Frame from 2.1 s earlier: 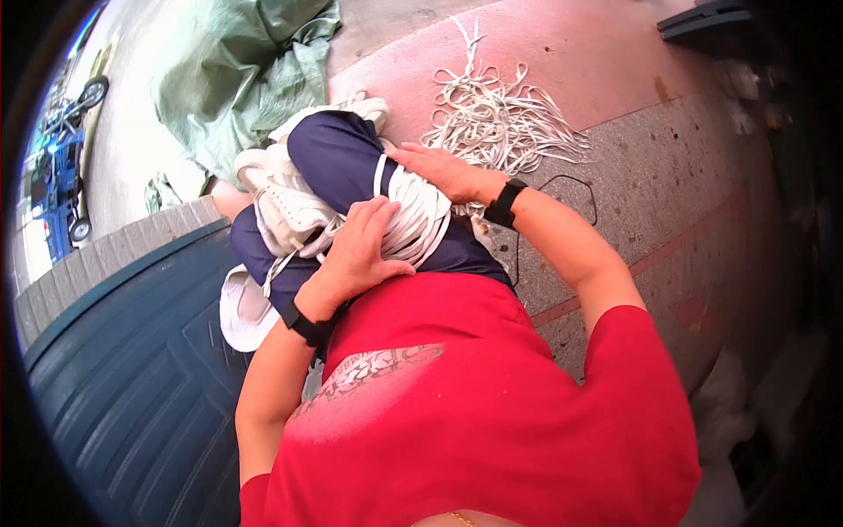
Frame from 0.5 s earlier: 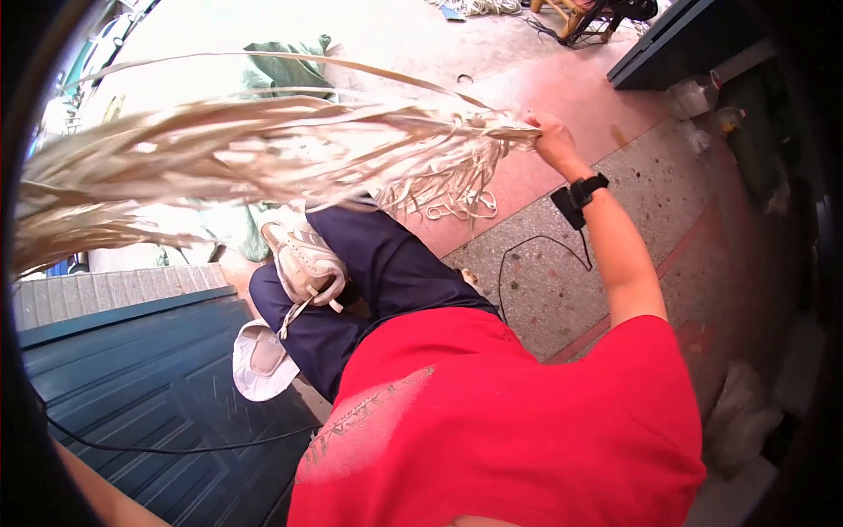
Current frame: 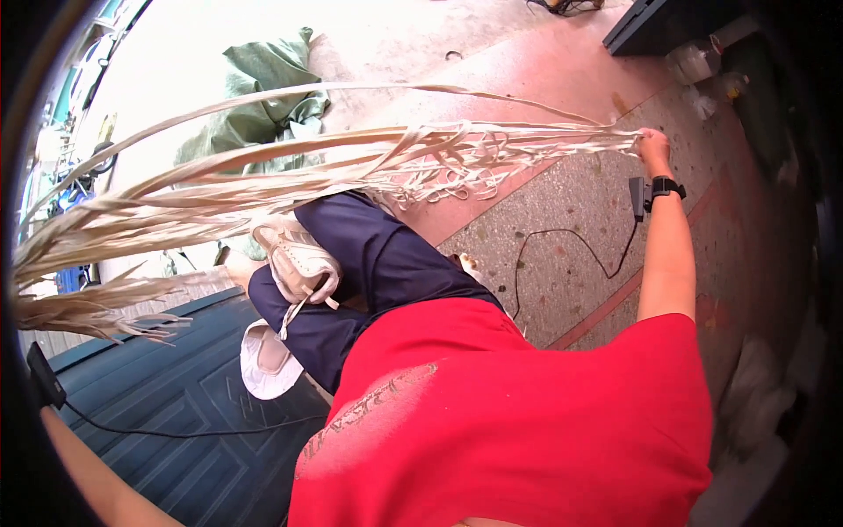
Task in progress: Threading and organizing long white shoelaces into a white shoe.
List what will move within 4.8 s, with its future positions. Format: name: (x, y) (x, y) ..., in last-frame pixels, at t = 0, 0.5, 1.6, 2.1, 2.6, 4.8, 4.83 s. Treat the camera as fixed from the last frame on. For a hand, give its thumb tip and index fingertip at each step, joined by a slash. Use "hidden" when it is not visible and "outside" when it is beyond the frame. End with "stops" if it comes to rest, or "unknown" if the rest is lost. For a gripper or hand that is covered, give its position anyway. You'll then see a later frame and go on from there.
large bundle of white shoelaces: (250, 191) (166, 300) hidden (49, 286) (66, 267) (120, 276) (121, 271)
right hand: (640, 132)/(640, 133) (644, 174)/(653, 189) (112, 215)/(94, 198) (136, 207)/(135, 184) outside (561, 86)/(562, 91) (553, 91)/(554, 96)

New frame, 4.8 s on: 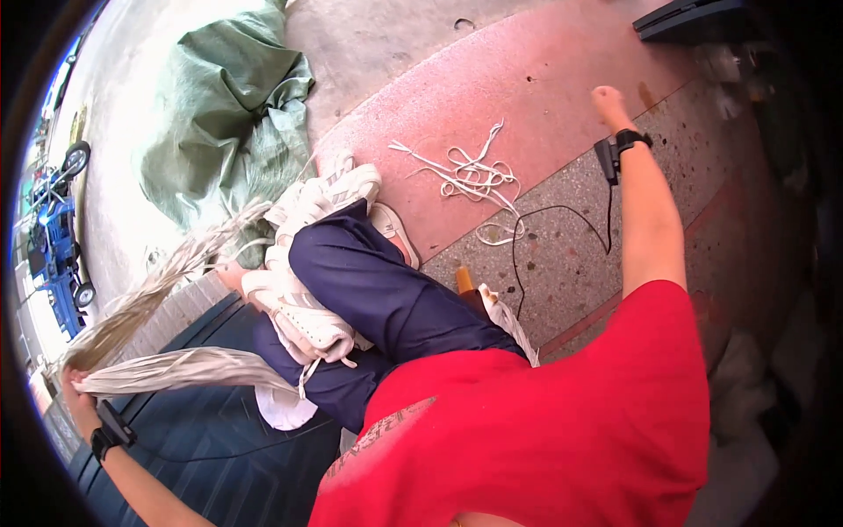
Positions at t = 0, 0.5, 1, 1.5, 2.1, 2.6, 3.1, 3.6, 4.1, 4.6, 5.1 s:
large bundle of white shoelaces: (112, 329) (233, 263) (211, 276) (151, 332) (186, 405) (189, 412) (214, 408) (184, 399) (198, 388) (174, 401) (188, 478)
small tangle of white shoelaces: (474, 178) (474, 178) (462, 180) (492, 162) (359, 367) (260, 512) (330, 351) (330, 343) (309, 445) stops
left hand: (66, 361)/(69, 373) (218, 294)/(218, 291) (182, 323)/(192, 308) (149, 364)/(150, 350) (177, 402)/(178, 388) (158, 407)/(157, 395) (174, 403)/(173, 394) (162, 389)/(164, 379) (168, 374)/(177, 352) (118, 396)/(118, 362) (122, 481)/(119, 473)
right hand: (590, 90)/(589, 94) (469, 207)/(471, 191) (458, 198)/(466, 204) (516, 144)/(517, 147) (287, 309)/(291, 272) outside/(234, 524) (352, 343)/(359, 330) (350, 183)/(355, 198) (194, 406)/(169, 373) (208, 424)/(198, 385) (161, 480)/(140, 451)

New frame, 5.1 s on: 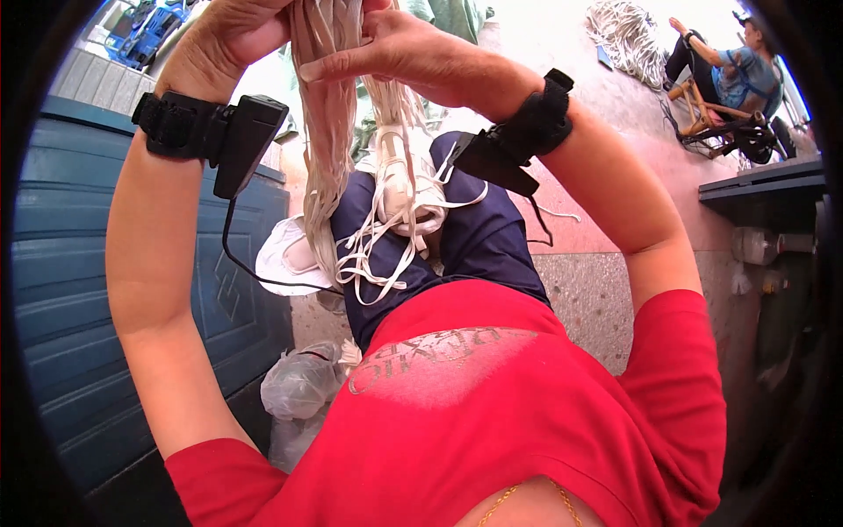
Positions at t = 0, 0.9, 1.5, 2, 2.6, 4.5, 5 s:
large bundle of white shoelaces: (329, 86) (381, 95) (648, 273) (644, 244) (650, 236) (571, 114) (583, 102)
small tangle of white shoelaces: (379, 248) (379, 248) (441, 209) (416, 154) (171, 188) hidden hidden
left hand: outside (378, 178)/(417, 137) (444, 169)/(435, 166) (341, 77)/(346, 83) (70, 146)/(72, 150) unknown
right hand: (310, 47)/(313, 29) outside unknown

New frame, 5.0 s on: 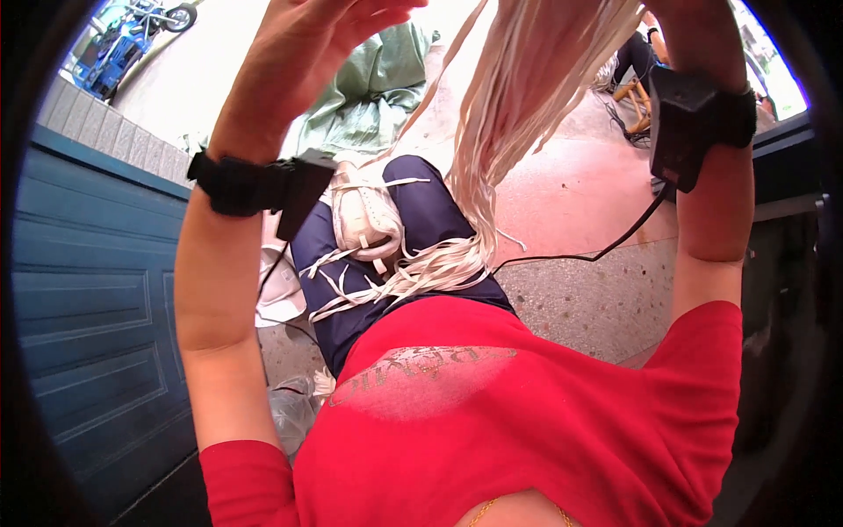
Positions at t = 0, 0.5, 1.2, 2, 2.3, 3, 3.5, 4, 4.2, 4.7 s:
large bundle of white shoelaces: (519, 111) (529, 99) (521, 26) (411, 306) (413, 219) (412, 202) (398, 198) (414, 205) (415, 222) (425, 221)
left hand: outside (503, 196)/(520, 164) (298, 13)/outside (270, 365)/(281, 338) (341, 229)/(343, 218) (365, 204)/(362, 204) (367, 207)/(367, 206) (374, 218)/(389, 209) (372, 250)/(392, 240) (393, 254)/(412, 231)

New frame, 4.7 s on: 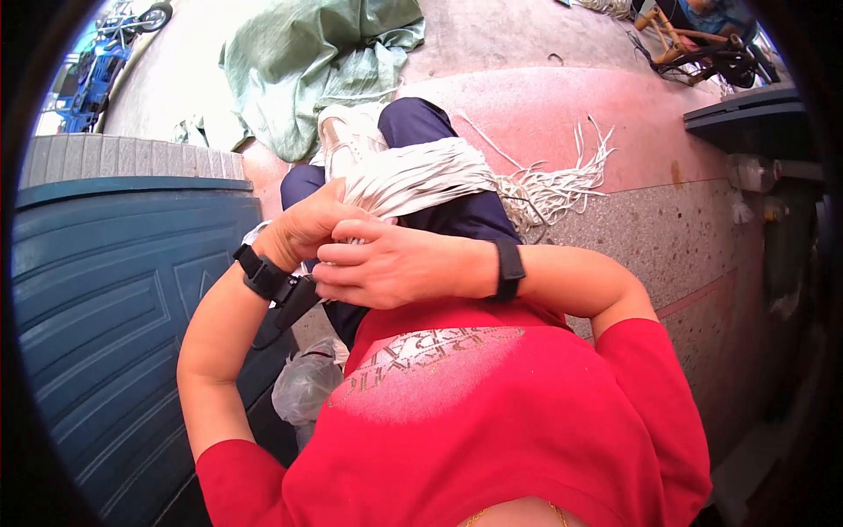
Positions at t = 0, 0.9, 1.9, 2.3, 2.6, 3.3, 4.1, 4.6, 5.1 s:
large bundle of white shoelaces: (415, 178) (405, 63) (508, 139) (508, 140) (524, 125) (620, 6) (474, 20) (490, 77) (499, 46)
left hand: (379, 223)/(403, 190) (339, 86)/(376, 41) (413, 116)/(424, 111) (451, 123)/(455, 116) (367, 103)/(368, 100) (393, 174)/(390, 150) (394, 204)/(394, 168) stops
right hand: (356, 293)/(333, 285) (468, 141)/(456, 144) (567, 158)/(549, 138) (540, 160)/(520, 136) (585, 136)/(561, 113) unknown

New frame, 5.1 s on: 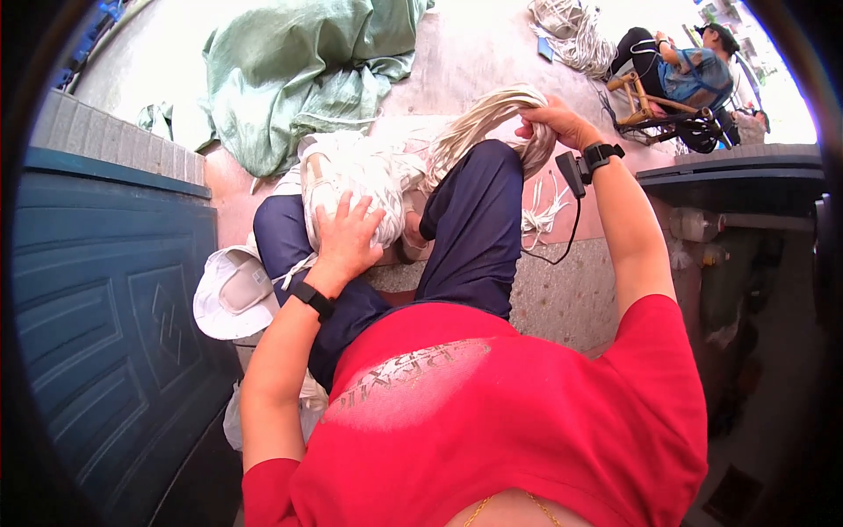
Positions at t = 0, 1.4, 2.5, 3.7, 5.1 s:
large bundle of white shoelaces: (501, 105) (447, 250) (470, 247) stops
white sneaker: (345, 187) (347, 192) (364, 201) (346, 202) (326, 184)
left hand: (374, 247)/(380, 212) (375, 248)/(382, 215) (336, 225)/(326, 233) (313, 234)/(305, 242) (337, 243)/(332, 226)
right hand: (521, 112)/(518, 108) (480, 289)/(466, 248) (399, 210)/(398, 208) (370, 191)/(356, 197) (382, 187)/(372, 198)

